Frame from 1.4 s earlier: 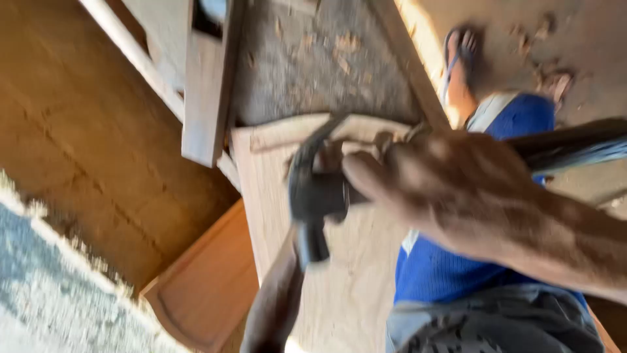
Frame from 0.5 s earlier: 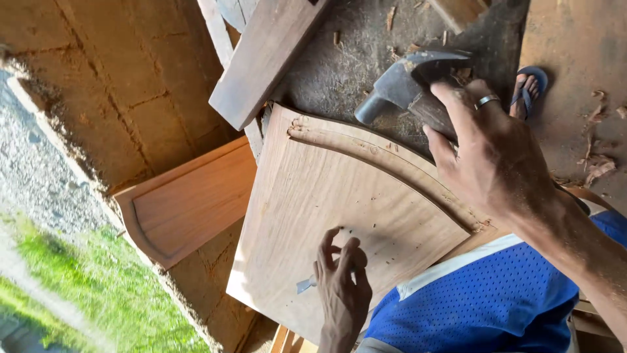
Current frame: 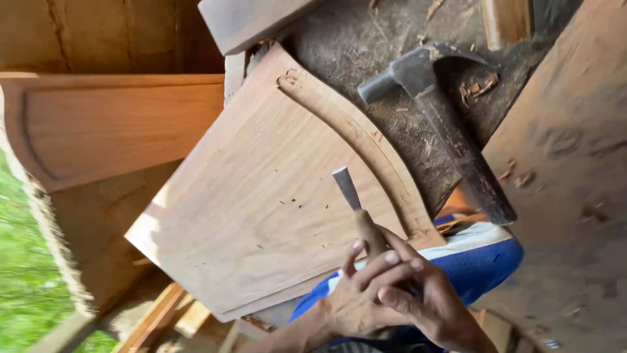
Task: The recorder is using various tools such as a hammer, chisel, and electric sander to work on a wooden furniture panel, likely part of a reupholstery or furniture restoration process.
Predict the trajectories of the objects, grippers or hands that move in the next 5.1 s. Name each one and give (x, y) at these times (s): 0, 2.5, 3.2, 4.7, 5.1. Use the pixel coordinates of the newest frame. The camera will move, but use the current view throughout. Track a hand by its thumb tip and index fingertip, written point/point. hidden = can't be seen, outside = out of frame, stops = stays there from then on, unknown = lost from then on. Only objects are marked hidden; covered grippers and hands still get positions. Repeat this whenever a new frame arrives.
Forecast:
claw hammer with dark handle: (446, 123) (446, 123) (446, 123) (446, 123) (321, 98)
wood-handled chisel: (364, 221) (304, 161) (287, 156) (351, 145) (338, 127)
wooden panel with curved grooved edge: (274, 201) (274, 201) (274, 201) (273, 190) (288, 202)
left hand: (389, 318)/(419, 306) (243, 122)/(233, 109) (240, 125)/(215, 109) (255, 145)/(223, 129) (283, 208)/(256, 205)
right hand: (382, 287)/(379, 222) (316, 196)/(320, 164) (293, 170)/(291, 139) (354, 189)/(361, 155) (360, 166)/(363, 144)

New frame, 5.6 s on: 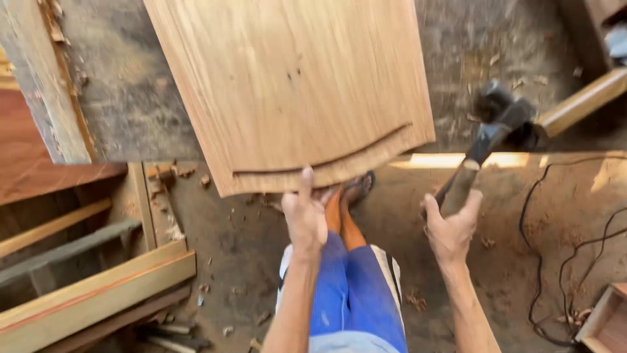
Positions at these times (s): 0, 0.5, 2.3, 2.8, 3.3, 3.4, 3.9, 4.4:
claw hammer with dark handle: (478, 149) (496, 145) hidden hidden hidden hidden hidden hidden
wood-handled chisel: (467, 172) (504, 157) hidden hidden hidden hidden hidden hidden
wooden panel with curved grooved edge: (294, 64) (337, 50) hidden (325, 1) (211, 68) (232, 74) outside outside
left hand: (302, 165)/(310, 156) (263, 163)/(285, 162) unknown
right hand: (429, 187)/(452, 183) (460, 175)/(490, 160) unknown

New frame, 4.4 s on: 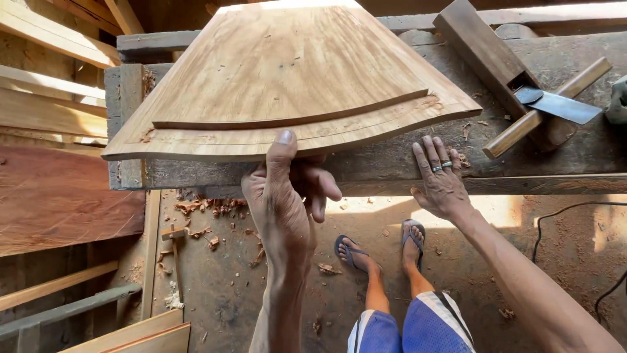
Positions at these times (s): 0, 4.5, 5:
right hand: (413, 192)/(419, 145) outside outside

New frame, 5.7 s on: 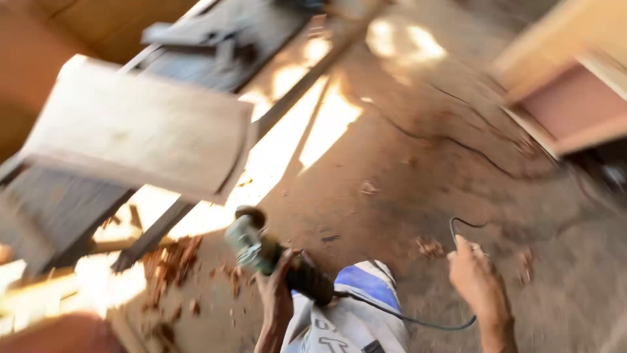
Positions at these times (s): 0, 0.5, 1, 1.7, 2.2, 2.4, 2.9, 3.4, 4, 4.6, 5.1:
wooden panel with curved grooved edge: (142, 127) (142, 127) (135, 243) (141, 209) (152, 200) (154, 201) (160, 202) (162, 203) (166, 204) stops
green and grey angle grinder with sanding disc: (274, 260) (268, 232) (266, 191) (247, 216) (240, 250) (236, 254) (241, 232) (239, 247) (239, 248) (238, 256) (247, 205)
left hand: (287, 258)/(290, 254) (271, 250)/(256, 245) (224, 292)/(230, 285) (302, 257)/(277, 257) (129, 281)/(144, 270) (123, 279)/(142, 263) (128, 276)/(142, 264) (131, 277)/(146, 264) (131, 278)/(146, 266) (128, 284)/(148, 272) (128, 279)/(153, 270)
right hand: (441, 252)/(447, 241) (275, 252)/(267, 239) (263, 208)/(265, 198) (256, 240)/(256, 223) (248, 269)/(235, 245) (244, 272)/(232, 250) (251, 252)/(239, 232) (249, 265)/(237, 244) (248, 268)/(238, 247) (249, 271)/(234, 250) (254, 226)/(246, 204)

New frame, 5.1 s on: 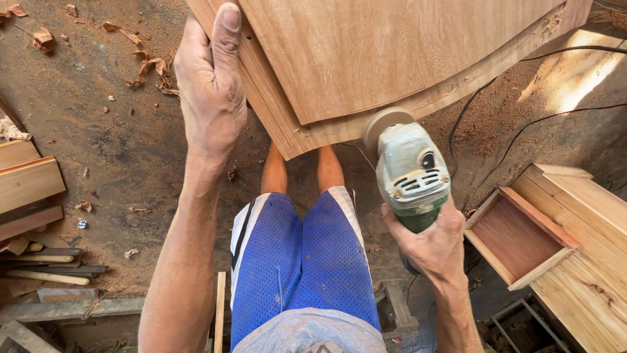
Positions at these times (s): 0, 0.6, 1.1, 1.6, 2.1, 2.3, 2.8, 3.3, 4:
wooden panel with curved grooved edge: (387, 44) (367, 45) (397, 60) stops
green and grey angle grinder with sanding disc: (415, 191) (398, 221) (331, 235) (368, 230) (455, 204) (489, 190) (414, 203) (490, 188) (467, 192)
left hand: (227, 23)/(239, 45) (173, 72)/(212, 59) (323, 288)/(318, 237) (388, 256)/(371, 226) (479, 232)/(446, 207) (505, 224)/(464, 200) (442, 229)/(419, 204) (515, 218)/(475, 194) (500, 223)/(465, 192)
right hand: (386, 211)/(410, 182) (377, 243)/(402, 212) (323, 262)/(344, 221) (359, 260)/(379, 212) (434, 233)/(458, 201) (452, 222)/(477, 190) (413, 234)/(429, 183) (462, 214)/(487, 181) (454, 224)/(475, 183)

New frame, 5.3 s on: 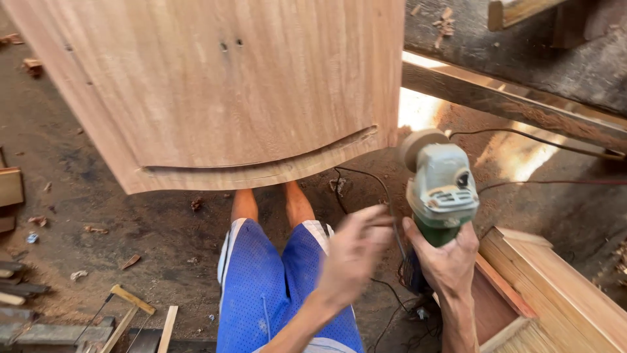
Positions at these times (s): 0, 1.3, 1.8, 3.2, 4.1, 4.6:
wooden panel with curved grooved edge: (235, 69) (181, 51) (155, 54) (149, 55) (180, 53) (177, 44)
green and grey angle grinder with sanding disc: (441, 201) (273, 201) (325, 190) (322, 194) (390, 169) (333, 186)
left hand: (366, 229)/(368, 213) (112, 85)/(149, 119) (89, 85)/(124, 127) (84, 93)/(118, 136) (78, 93)/(120, 134) (69, 109)/(106, 154)
right hand: (408, 227)/(428, 204) (264, 230)/(281, 188) (307, 217)/(328, 182) (303, 221)/(323, 188) (365, 196)/(388, 168) (336, 214)/(347, 172)

